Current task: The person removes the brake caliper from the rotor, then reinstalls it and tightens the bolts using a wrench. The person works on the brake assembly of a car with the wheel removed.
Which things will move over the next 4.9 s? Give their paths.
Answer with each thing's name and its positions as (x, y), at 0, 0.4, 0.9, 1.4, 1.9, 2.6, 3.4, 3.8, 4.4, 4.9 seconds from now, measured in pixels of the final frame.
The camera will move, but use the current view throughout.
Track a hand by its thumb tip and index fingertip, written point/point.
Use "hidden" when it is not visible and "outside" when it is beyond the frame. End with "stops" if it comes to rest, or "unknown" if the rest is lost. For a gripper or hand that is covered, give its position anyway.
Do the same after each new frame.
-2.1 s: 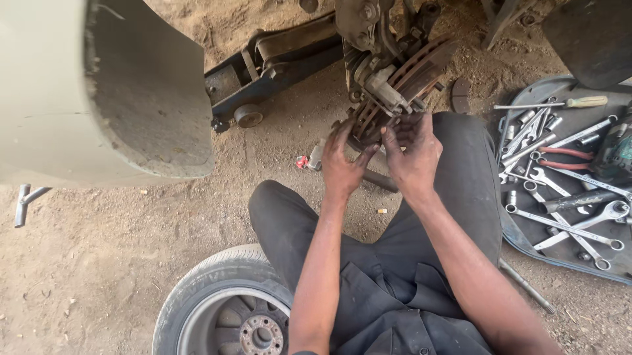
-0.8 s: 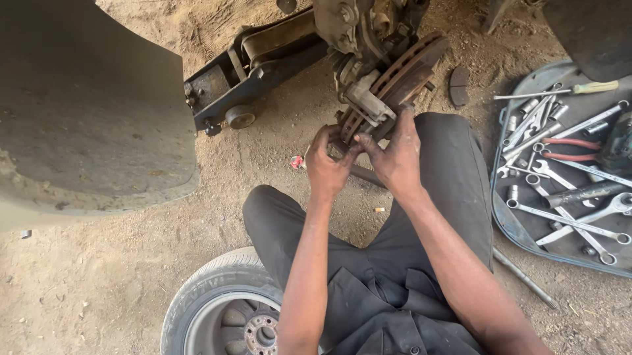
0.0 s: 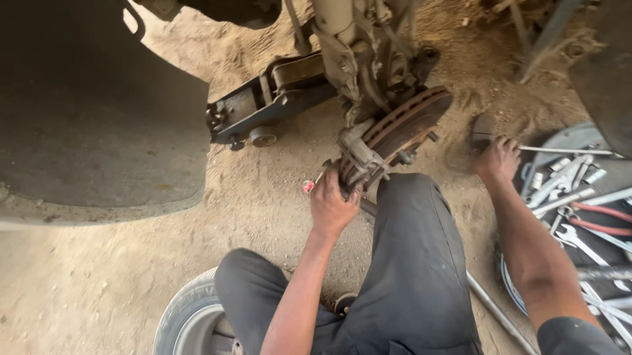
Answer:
dark brake pad: (482, 132) (487, 128) (488, 170) (383, 186) (265, 182) (255, 184) (299, 167) (297, 170) hidden hidden
left hand: (358, 181)/(341, 165) (357, 179)/(338, 162) (366, 172)/(345, 152) (376, 180)/(341, 146) (371, 180)/(349, 143) (326, 152)/(324, 145) (351, 167)/(354, 143) (361, 158)/(350, 139) (385, 174)/(354, 130) (381, 159)/(356, 132)
right hand: (477, 156)/(506, 138) (482, 152)/(502, 135) (506, 168)/(522, 159) (495, 164)/(505, 135) (337, 142)/(325, 134) (319, 151)/(306, 139) (361, 130)/(347, 121) (345, 135)/(334, 130) (344, 128)/(332, 119) (365, 165)/(349, 127)

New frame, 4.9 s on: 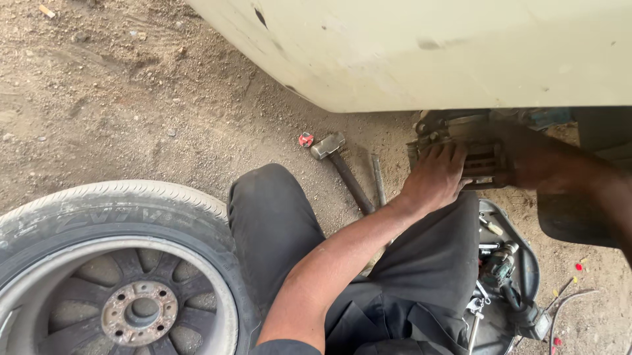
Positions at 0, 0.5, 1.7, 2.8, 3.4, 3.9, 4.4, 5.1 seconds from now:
left hand: (466, 177)/(462, 143) (459, 172)/(457, 146) (455, 186)/(452, 152) (468, 157)/(453, 153) (469, 150)/(453, 143) (475, 200)/(446, 141) (468, 182)/(443, 139) (455, 183)/(424, 145)
right hand: (482, 180)/(474, 138) (472, 171)/(478, 151) (544, 222)/(551, 211) (542, 143)/(533, 130) (527, 138)/(521, 140) (523, 141)/(513, 142) (514, 134)/(507, 129) (426, 159)/(451, 146)

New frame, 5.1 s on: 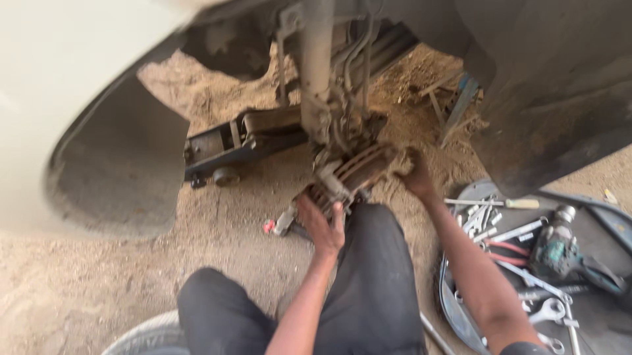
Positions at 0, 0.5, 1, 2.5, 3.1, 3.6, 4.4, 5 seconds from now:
grey metal brake caliper: (399, 164) hidden hidden hidden (374, 165) (383, 169) (437, 182) (374, 222)
rusty brake rotor and hub assembly: (357, 176) (350, 182) (356, 181) (345, 186) (351, 190) (356, 190) (344, 188) (297, 210)
left hand: (340, 203)/(307, 187) (329, 212)/(304, 195) (334, 211)/(310, 197) (299, 207)/(287, 183) (309, 209)/(290, 183) (306, 212)/(291, 186) (304, 210)/(292, 190) (400, 261)/(369, 224)
right hand: (392, 172)/(407, 148) (361, 175)/(378, 159) (382, 166)/(390, 158) (353, 209)/(360, 184) (356, 182)/(374, 167) (368, 182)/(405, 158) (439, 191)/(446, 183) (387, 227)/(407, 207)

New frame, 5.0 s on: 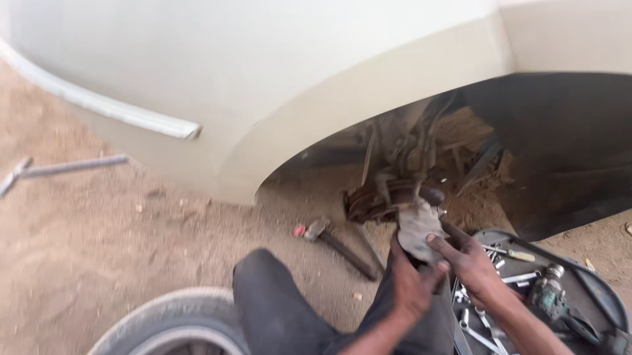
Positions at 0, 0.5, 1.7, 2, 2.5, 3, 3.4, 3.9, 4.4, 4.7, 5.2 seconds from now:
grey metal brake caliper: (420, 231) (361, 177) (347, 169) (348, 171) (351, 175) (349, 177) (364, 174) (352, 182) (359, 193) (360, 195) (378, 194)
rusty brake rotor and hub assembly: (388, 200) (388, 200) (397, 194) (399, 194) (398, 195) (408, 195) (412, 203) (424, 208) (434, 216) (436, 218) (433, 210)
left hand: (449, 265)/(413, 232) (336, 160)/(354, 162) (318, 150)/(333, 156) (321, 151)/(339, 157) (328, 166)/(332, 166) (354, 146)/(349, 142) (371, 133)/(359, 124) (363, 148)/(352, 149) (368, 164)/(349, 149) (363, 171)/(338, 163) (388, 171)/(359, 164)
right hand: (433, 237)/(443, 227) (416, 192)/(420, 155) (394, 164)/(382, 141) (392, 160)/(381, 139) (396, 160)/(397, 154) (402, 162)/(398, 153) (402, 161)/(403, 149) (391, 174)/(387, 155) (405, 175)/(403, 162) (423, 175)/(429, 158) (415, 191)/(431, 174)

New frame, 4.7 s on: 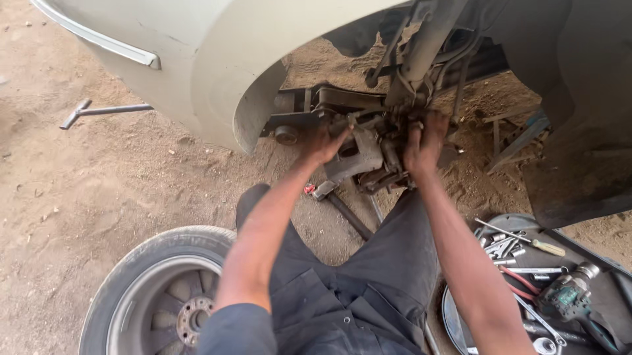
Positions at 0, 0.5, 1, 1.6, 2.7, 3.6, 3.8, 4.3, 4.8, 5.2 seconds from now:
grey metal brake caliper: (353, 153) (365, 148) (375, 142) (363, 158) (367, 153) (367, 155) (368, 155) (372, 152) (374, 151) (379, 159)
rusty brake rotor and hub assembly: (408, 167) (412, 164) (418, 159) (425, 159) (414, 153) (414, 151) (410, 151) (409, 147) (410, 140) (408, 141)
left hand: (354, 127)/(337, 122) (374, 125)/(351, 120) (377, 112)/(357, 118) (363, 134)/(340, 123) (361, 126)/(337, 123) (354, 133)/(331, 124) (356, 132)/(336, 127) (360, 128)/(348, 128) (362, 126)/(351, 127) (364, 134)/(358, 135)
right hand: (412, 134)/(421, 118) (408, 154)/(426, 138) (411, 140)/(427, 127) (427, 138)/(434, 126) (389, 174)/(420, 128) (400, 179)/(416, 126) (396, 176)/(417, 126) (395, 173)/(423, 128) (391, 170)/(423, 132) (391, 175)/(418, 126)

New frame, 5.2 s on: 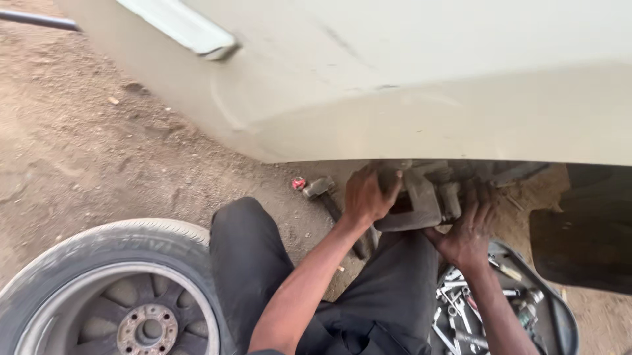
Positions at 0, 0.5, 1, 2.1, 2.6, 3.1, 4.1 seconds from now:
grey metal brake caliper: (410, 200) (403, 191) (415, 193) (410, 192) (365, 181) (349, 178) (307, 176)
rusty brake rotor and hub assembly: (464, 202) (463, 192) (462, 191) (487, 214) stops
small dark bolt: hidden hidden hidden hidden (441, 353) (454, 341) (476, 253)
left hand: (401, 167)/(385, 158) (356, 164)/(375, 167) (371, 172)/(383, 175) (370, 181)/(378, 178) (344, 182)/(356, 169) (337, 183)/(348, 168) (299, 179)/(313, 172)
right hand: (418, 221)/(471, 179) (419, 227)/(468, 183) (423, 224)/(481, 185) (447, 318)/(477, 294) (432, 347)/(445, 338) (446, 336)/(449, 332) (473, 258)/(478, 254)

